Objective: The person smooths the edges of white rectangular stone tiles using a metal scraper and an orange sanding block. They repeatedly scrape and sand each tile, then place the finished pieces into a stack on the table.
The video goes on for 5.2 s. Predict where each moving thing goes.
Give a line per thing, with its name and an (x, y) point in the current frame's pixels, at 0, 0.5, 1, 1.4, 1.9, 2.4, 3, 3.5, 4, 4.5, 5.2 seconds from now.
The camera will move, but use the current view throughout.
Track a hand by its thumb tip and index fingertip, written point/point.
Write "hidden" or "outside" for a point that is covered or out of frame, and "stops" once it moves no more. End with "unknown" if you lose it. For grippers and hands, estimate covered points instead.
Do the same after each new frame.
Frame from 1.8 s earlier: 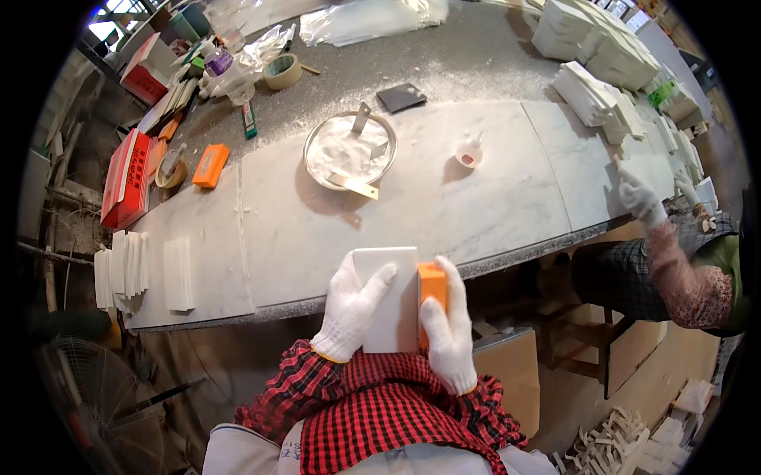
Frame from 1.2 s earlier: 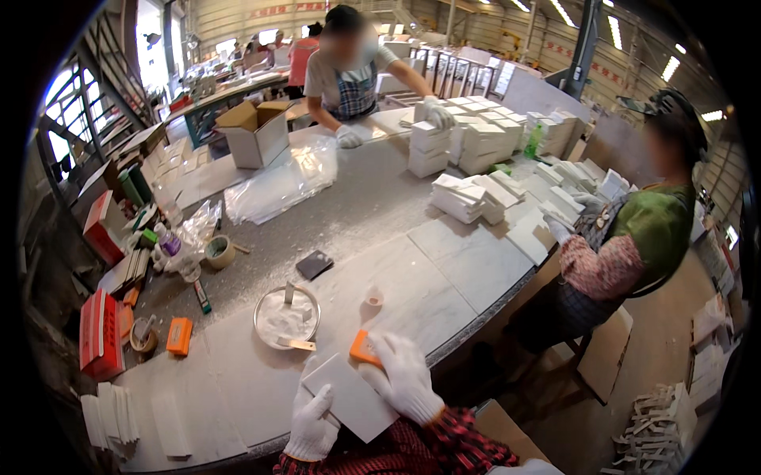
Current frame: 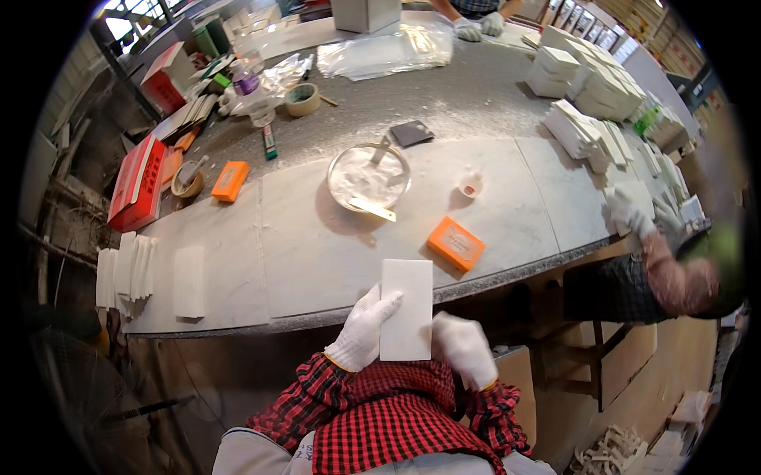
white rectangular stone tile: (407, 309) (381, 313) (387, 324) (382, 325) (382, 323) (384, 322) (382, 322) (380, 325) (381, 324) (376, 320) (377, 311)
metal scraper blade: (373, 209) (371, 205) (395, 279) (387, 285) (380, 284) (373, 276) (383, 281) (361, 272) (375, 276) (375, 292) (372, 203)
left hand: (397, 296)/(406, 279) (374, 302)/(385, 290) (385, 314)/(388, 307) (384, 320)/(392, 305) (384, 320)/(393, 307) (388, 318)/(396, 308) (386, 317)/(395, 309) (387, 316)/(396, 310) (386, 320)/(395, 311) (365, 309)/(386, 297) (374, 320)/(370, 294)
right hand: (440, 317)/(427, 332) (397, 221)/(389, 203) (418, 297)/(418, 289) (407, 302)/(403, 283) (402, 304)/(396, 279) (392, 298)/(387, 272) (398, 300)/(392, 272) (382, 292)/(377, 270) (390, 295)/(383, 271) (399, 313)/(386, 286) (387, 205)/(385, 197)

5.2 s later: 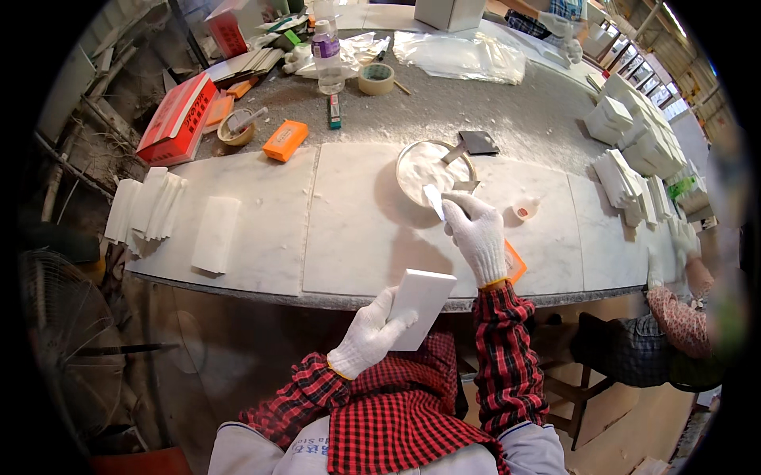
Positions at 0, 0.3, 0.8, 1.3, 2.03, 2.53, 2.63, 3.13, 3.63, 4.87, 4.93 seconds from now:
white rectangular stone tile: (417, 309) (436, 291) (497, 325) (549, 285) (572, 256) stops
white rectangular stone tile: (215, 234) (215, 234) (215, 234) (215, 234) (203, 223) (218, 230) (232, 234) (396, 303) (406, 304) (475, 317) (479, 316)
left hand: (410, 317)/(410, 290) (428, 309)/(424, 270) (482, 346)/(504, 300) (230, 245)/(224, 224) (205, 247)/(186, 233) (226, 253)/(209, 237) (244, 265)/(213, 238) (378, 334)/(360, 265) (354, 293)/(384, 283) (298, 293)/(292, 268) (262, 276)/(252, 252)
right hand: (450, 207)/(446, 199) (480, 285)/(484, 252) (538, 319)/(489, 287) (570, 271)/(550, 281) (598, 281)/(601, 278) (568, 281)/(590, 269) (569, 285)/(585, 269) (449, 282)/(432, 265) (452, 285)/(439, 267) (518, 312)/(464, 288) (520, 310)/(467, 286)

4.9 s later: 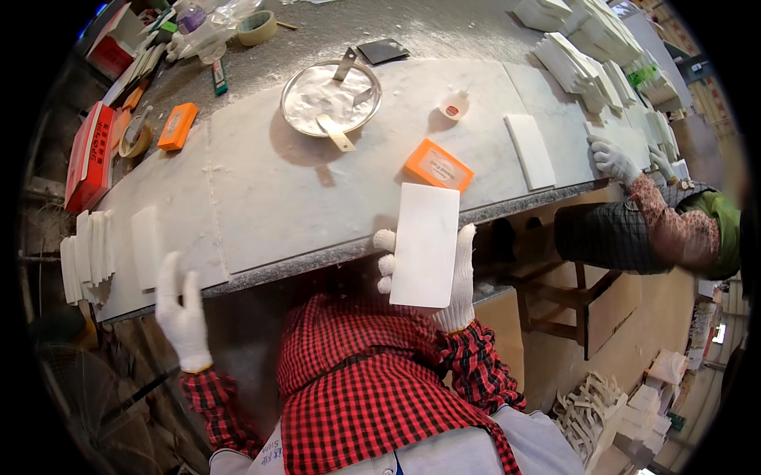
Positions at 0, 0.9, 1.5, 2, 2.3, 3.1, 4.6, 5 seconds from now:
metal scraper blade: (335, 133) (335, 133) (335, 133) (335, 133) (335, 133) (343, 125) (307, 169) (313, 160)
white rectangular stone tile: (424, 245) (329, 282) (323, 258) (313, 237) (281, 211) (287, 209) (287, 197) (282, 196)
left hand: (190, 276)/(174, 256) (324, 295)/(310, 260) (324, 279)/(321, 234) (304, 237)/(293, 195) (273, 216)/(253, 176) (279, 217)/(262, 175) (287, 206)/(270, 164) (288, 204)/(269, 163)
right hand: (476, 225)/(400, 213) (366, 260)/(338, 276) (347, 253)/(341, 247) (378, 171)/(382, 156) (338, 152)/(361, 117) (370, 129)/(363, 123) (349, 179)/(341, 158) (363, 173)/(354, 151)

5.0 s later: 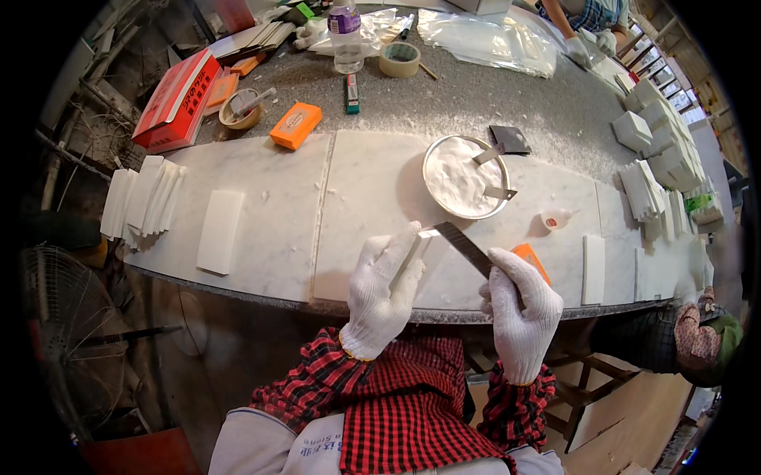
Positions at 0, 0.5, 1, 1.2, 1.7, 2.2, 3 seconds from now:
metal scraper blade: (465, 248) (475, 216) stops
white rectangular stone tile: (416, 261) (420, 267) (403, 275) (406, 273) (409, 270) stops
small glue squeeze bottle: (555, 218) (555, 218) (555, 220) (566, 241) (473, 288) (472, 278) (473, 277)
left hand: (411, 265)/(414, 226) (405, 268)/(407, 229) (385, 278)/(387, 238) (390, 279)/(392, 243) (398, 274)/(396, 230) stops
right hand: (496, 273)/(495, 253) (510, 229)/(511, 212) (554, 224)/(560, 217) (567, 244)/(566, 231) (485, 289)/(470, 282) (482, 272)/(471, 272) (482, 268)/(472, 269)

